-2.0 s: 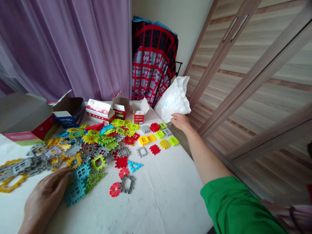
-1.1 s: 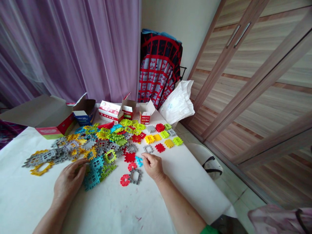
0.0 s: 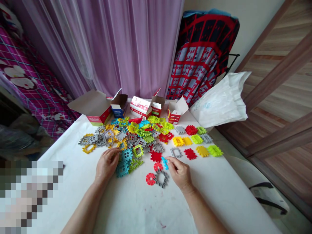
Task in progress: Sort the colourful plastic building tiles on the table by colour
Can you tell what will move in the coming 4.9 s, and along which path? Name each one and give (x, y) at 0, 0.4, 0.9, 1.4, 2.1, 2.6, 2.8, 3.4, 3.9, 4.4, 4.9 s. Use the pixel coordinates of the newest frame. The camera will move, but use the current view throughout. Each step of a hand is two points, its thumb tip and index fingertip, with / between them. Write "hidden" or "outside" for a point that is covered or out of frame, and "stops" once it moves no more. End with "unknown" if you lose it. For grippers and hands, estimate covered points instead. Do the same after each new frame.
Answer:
lime green square frame tile: (138, 151) (138, 151) (138, 151) (138, 151) (159, 136) (154, 139) (151, 138) (150, 140) (151, 140) (153, 141) (188, 144)
left hand: (118, 154)/(121, 152) (118, 153)/(121, 152) (125, 156)/(127, 153) stops
right hand: (170, 160)/(164, 159) (169, 161)/(164, 160) (169, 161)/(164, 160) (156, 155)/(153, 151) (162, 140)/(161, 135) (160, 138)/(157, 136) (154, 142)/(154, 136) (156, 145)/(151, 134) (152, 145)/(156, 134) (154, 147)/(156, 136) (186, 151)/(192, 140)

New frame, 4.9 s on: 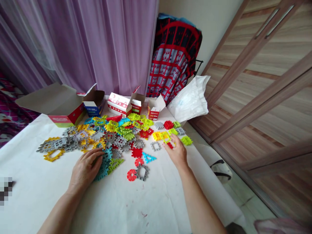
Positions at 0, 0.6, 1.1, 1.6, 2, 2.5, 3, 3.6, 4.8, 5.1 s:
lime green square frame tile: (166, 137) (190, 138) stops
right hand: (164, 144)/(169, 134) (189, 142)/(196, 136) (187, 143)/(195, 137) (187, 143)/(194, 136) (186, 143)/(193, 137) (186, 142)/(193, 136) (187, 142)/(194, 137) (185, 142)/(192, 136) stops

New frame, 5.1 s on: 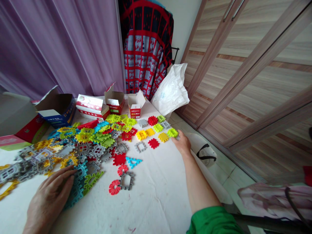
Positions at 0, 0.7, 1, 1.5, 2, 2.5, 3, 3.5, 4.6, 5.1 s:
left hand: (73, 179)/(75, 172) (73, 179)/(75, 173) (73, 179)/(76, 172) (73, 177)/(78, 172) (73, 177)/(80, 171) (70, 177)/(77, 172) (62, 178)/(68, 175) (62, 178)/(67, 175) (63, 156)/(66, 154) (45, 172)/(50, 166)
right hand: (172, 137)/(177, 130) (172, 138)/(176, 130) (172, 138)/(177, 130) (179, 135)/(182, 131) (170, 139)/(169, 133) (152, 149)/(149, 143) (141, 153)/(135, 149) (136, 146)/(131, 142) (135, 146)/(130, 142) (106, 142)/(102, 141)

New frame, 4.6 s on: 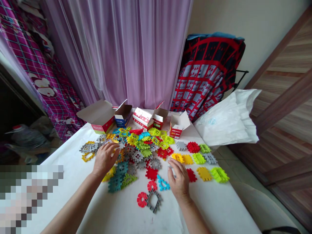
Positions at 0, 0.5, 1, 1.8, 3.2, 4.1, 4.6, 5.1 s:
green gear tile: (146, 152) (144, 151) (149, 155) (149, 155) (182, 180) (181, 184) (220, 191) (227, 188)
left hand: (120, 149)/(120, 148) (108, 155)/(110, 152) stops
right hand: (170, 167)/(166, 161) (145, 149)/(143, 147) (153, 150)/(152, 148) (149, 160)/(152, 152) (181, 186)/(190, 174) (181, 192)/(187, 178) (219, 198)/(232, 187) (227, 197)/(236, 185)

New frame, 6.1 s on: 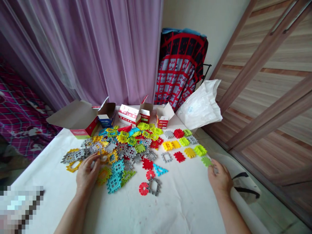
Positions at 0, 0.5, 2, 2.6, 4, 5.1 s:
green gear tile: (140, 148) (140, 148) (151, 161) (209, 162) stops
right hand: (210, 165)/(209, 159) (149, 154)/(145, 151) (153, 167)/(152, 155) (211, 168)/(217, 158) (209, 166)/(213, 155) (163, 169)/(159, 168)

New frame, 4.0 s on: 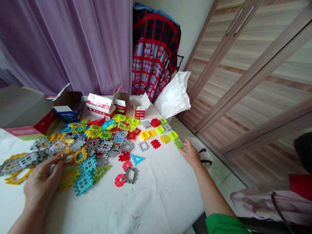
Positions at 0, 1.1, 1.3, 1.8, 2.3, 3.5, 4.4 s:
light grey square frame tile: (144, 146) (144, 146) (144, 146) (144, 146) (144, 146) (144, 146) (147, 153)
yellow gear-edged tile: (69, 178) (69, 178) (69, 178) (69, 178) (69, 179) (74, 176) (76, 176)
left hand: (61, 160)/(63, 158) (56, 160)/(57, 158) (56, 159)/(57, 158) (52, 170)/(56, 166) (60, 186)/(66, 179) (67, 188)/(72, 181) (69, 188)/(73, 181)
right hand: (179, 149)/(183, 139) (140, 158)/(136, 158) (136, 159)/(132, 159) (129, 170)/(126, 172) (144, 160)/(141, 155) (144, 157)/(139, 151) (146, 158)/(149, 148)

